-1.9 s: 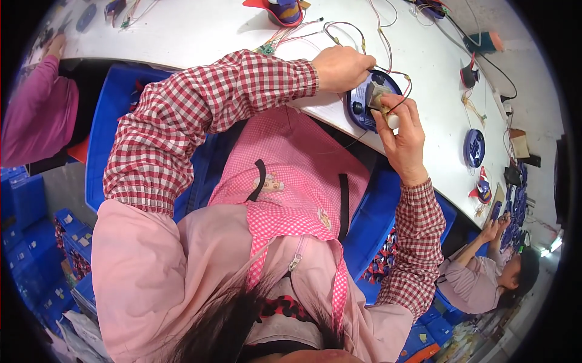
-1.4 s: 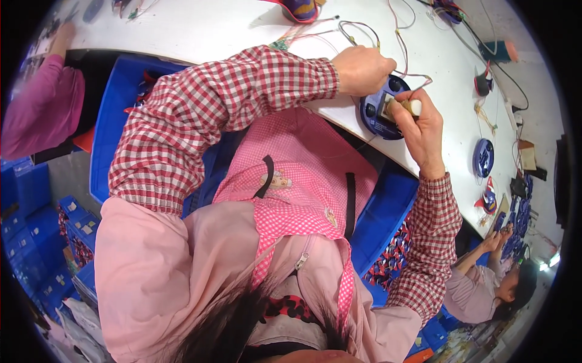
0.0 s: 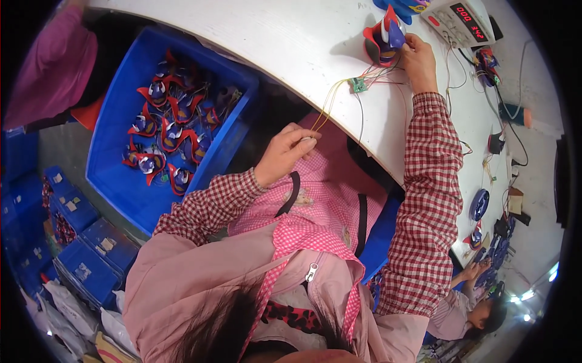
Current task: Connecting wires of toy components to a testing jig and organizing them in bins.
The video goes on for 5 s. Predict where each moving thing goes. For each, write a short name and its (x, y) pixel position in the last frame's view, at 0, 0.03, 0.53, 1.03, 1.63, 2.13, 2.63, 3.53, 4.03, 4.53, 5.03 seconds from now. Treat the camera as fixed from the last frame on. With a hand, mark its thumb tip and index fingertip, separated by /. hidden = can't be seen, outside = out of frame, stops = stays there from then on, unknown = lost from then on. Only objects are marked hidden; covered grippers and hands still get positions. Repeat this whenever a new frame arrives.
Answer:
wire harness with small circuit boards: (357, 85) (357, 85) (348, 89) (348, 90) (349, 86) (349, 87) (360, 101) (366, 96) (373, 94) (370, 92) (364, 93)
left hand: (312, 143)/(316, 137) (312, 144)/(316, 137) (307, 157)/(311, 154) unknown
right hand: (398, 40)/(398, 38) (398, 42)/(399, 39) (409, 79)/(412, 73) (355, 103)/(351, 88) (412, 72)/(414, 62) (415, 87)/(420, 85) (380, 140)/(374, 139) (381, 146)/(384, 141) stops

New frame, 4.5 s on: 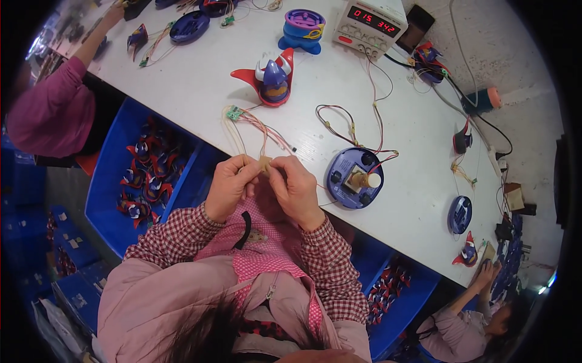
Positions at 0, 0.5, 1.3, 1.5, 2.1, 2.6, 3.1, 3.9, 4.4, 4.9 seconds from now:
wired test plug with tan handle: (363, 180) (363, 180) (363, 180) (363, 180) (408, 187) (417, 185) stops
purple horned toy head with red collar: (273, 81) (273, 81) (273, 81) (273, 81) (273, 81) (272, 84) (278, 74) (323, 110) (343, 170) (108, 206)
round purple toy base: (355, 178) (355, 178) (355, 178) (357, 182) (357, 182) (319, 180) (319, 180) (319, 180) (322, 214) (125, 216)
wire harness with small circuit boards: (249, 125) (247, 128) (252, 128) (252, 128) (252, 128) (252, 128) (258, 112) (312, 167) (302, 192) (116, 239)
left hand: (257, 163)/(259, 172) (256, 165)/(259, 173) (256, 203)/(244, 165) (336, 220)/(348, 164) (347, 210)/(353, 155) (260, 116)/(245, 87) (273, 96)/(262, 67) (312, 125)/(329, 111) (321, 208)/(336, 184) (112, 217)/(111, 197)
right hand: (273, 169)/(275, 164) (272, 171)/(274, 166) (359, 214)/(383, 203) (356, 193)/(373, 179) (403, 190)/(407, 188) (413, 187)/(412, 183) (236, 130)/(227, 117) (361, 135)/(365, 139) (369, 168)/(374, 163) (187, 208)/(187, 198)

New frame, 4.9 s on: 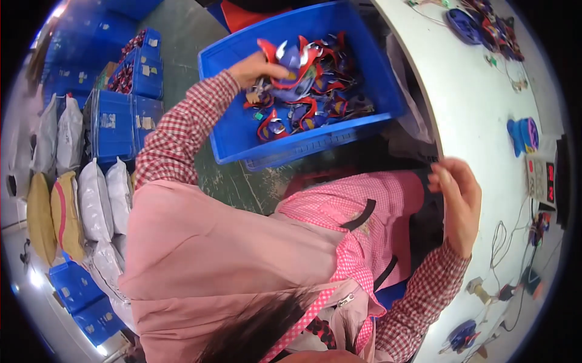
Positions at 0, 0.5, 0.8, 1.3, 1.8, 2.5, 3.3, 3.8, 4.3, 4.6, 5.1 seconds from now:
wired test plug with tan handle: (481, 292) (481, 292) (481, 292) (481, 292) (481, 292) (481, 292) (481, 292) (481, 292) (481, 292) (481, 292) (480, 274)
purple horned toy head with red collar: (291, 64) (284, 78) hidden hidden hidden hidden hidden hidden hidden hidden hidden
round purple toy base: (291, 88) (286, 100) hidden hidden hidden hidden hidden hidden hidden hidden hidden
purple horned toy head with red collar: (508, 280) (508, 280) (508, 280) (508, 280) (508, 280) (506, 283) (483, 330) (485, 223) (496, 143) (474, 112) (476, 118)
round purple toy base: (487, 312) (487, 312) (487, 312) (487, 312) (474, 328) (471, 323) outside (480, 191) (493, 225) (488, 236) (485, 238)
wire harness with small circuit boards: (489, 291) (489, 291) (489, 291) (489, 291) (489, 291) (489, 291) (456, 315) (476, 253) (483, 182) (483, 173) (483, 173)
left hand: (288, 75)/(297, 59) (285, 91)/(293, 84) (357, 93)/(359, 96) (334, 89)/(334, 77) (497, 281)/(503, 277) (502, 287)/(514, 282) (504, 323)/(496, 332) (504, 210)/(512, 217) (503, 125)/(505, 127) (480, 93)/(483, 96) (485, 215)/(490, 200)
right hand: (445, 174)/(441, 164) (452, 196)/(449, 190) (444, 206)/(442, 201) (474, 318)/(473, 316) (461, 326)/(454, 325) (457, 321)/(454, 319) outside/(423, 357) (468, 207)/(460, 206) (478, 242)/(471, 242) (477, 253)/(470, 252) (487, 274)/(488, 277)

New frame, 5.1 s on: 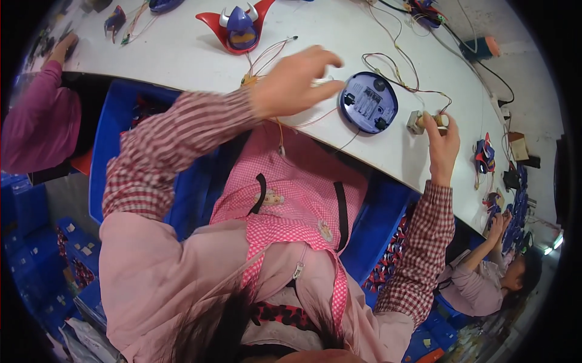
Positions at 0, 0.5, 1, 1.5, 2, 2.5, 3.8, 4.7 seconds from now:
wired test plug with tan handle: (427, 122) (393, 97) (382, 97) (388, 90) (353, 124) stops
wire harness with small circuit boards: (253, 80) (258, 72) (262, 65) (266, 60) (264, 91) (242, 89) (248, 87) (235, 89)
left hand: (336, 87)/(329, 66) (359, 75)/(356, 68) (356, 69)/(355, 62) (342, 82)/(332, 68) (262, 87)/(266, 74) (240, 85)/(227, 78) (259, 139)/(255, 130) (257, 149)/(266, 142)
right hand: (434, 116)/(440, 115) (387, 96)/(398, 90) (377, 91)/(388, 89) (386, 98)/(398, 93) (317, 99)/(315, 86) (307, 98)/(302, 85) (296, 102)/(291, 89) (277, 130)/(283, 114)

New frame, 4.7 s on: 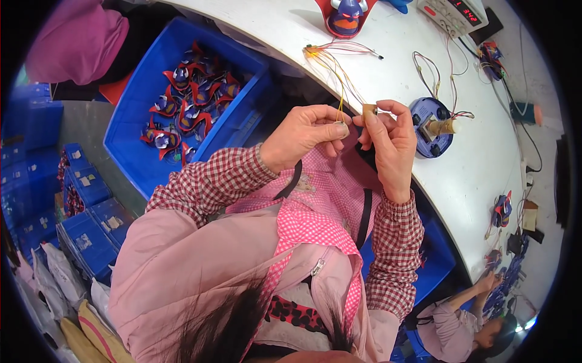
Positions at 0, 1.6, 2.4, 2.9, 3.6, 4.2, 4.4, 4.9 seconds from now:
wired test plug with tan handle: (439, 127) (439, 127) (439, 127) (446, 128) (474, 156) (464, 152) stops
purple horned toy head with red collar: (346, 16) (346, 16) (346, 16) (346, 16) (346, 16) (348, 12) (343, 11) (405, 38)
wire harness with small circuit boards: (330, 65) (321, 63) (319, 61) (314, 57) (314, 57) (307, 46) (332, 60) (394, 105)
left hand: (344, 127)/(350, 124) (360, 108)/(358, 119) (362, 104)/(361, 114) (402, 163)/(411, 103) (427, 154)/(438, 104) (337, 25)/outside (336, 23)/outside (417, 43)/(416, 29)
right hand: (371, 116)/(376, 105) (370, 123)/(374, 118) (372, 122)/(376, 117) (441, 136)/(456, 131) (479, 149)/(478, 150) (314, 58)/(304, 40) (283, 45)/(281, 37) (444, 97)/(456, 95)

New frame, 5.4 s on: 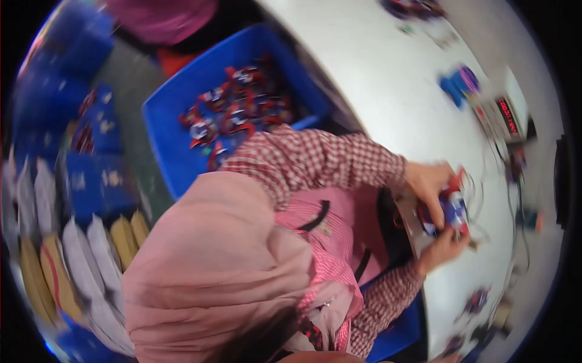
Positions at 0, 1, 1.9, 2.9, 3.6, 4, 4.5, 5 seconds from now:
wired test plug with tan handle: (461, 228) (461, 228) (461, 228) (461, 228) (461, 228) (461, 228) (461, 228) (448, 94)
purple horned toy head with red collar: (452, 207) (227, 125) hidden hidden hidden hidden hidden hidden
purple horned toy head with red collar: (477, 300) (477, 300) (477, 300) (476, 151) (376, 77) (303, 27) (324, 5) (334, 29)
round purple toy base: hidden hidden (471, 291) (461, 155) (445, 160) (393, 99) (394, 82) (394, 82)
left hand: (437, 226)/(447, 202) (222, 140)/(224, 123) (462, 261)/(469, 256) (485, 164)/(475, 138) (367, 119)/(357, 42) (316, 53)/(289, 7) (331, 18)/outside (380, 61)/(373, 33)
right hand: (454, 223)/(459, 220) (343, 145)/(348, 137) (489, 293)/(488, 296) (484, 148)/(478, 153) (466, 149)/(461, 140) (409, 79)/(405, 73) (438, 100)/(452, 95) (445, 77)/(447, 72)

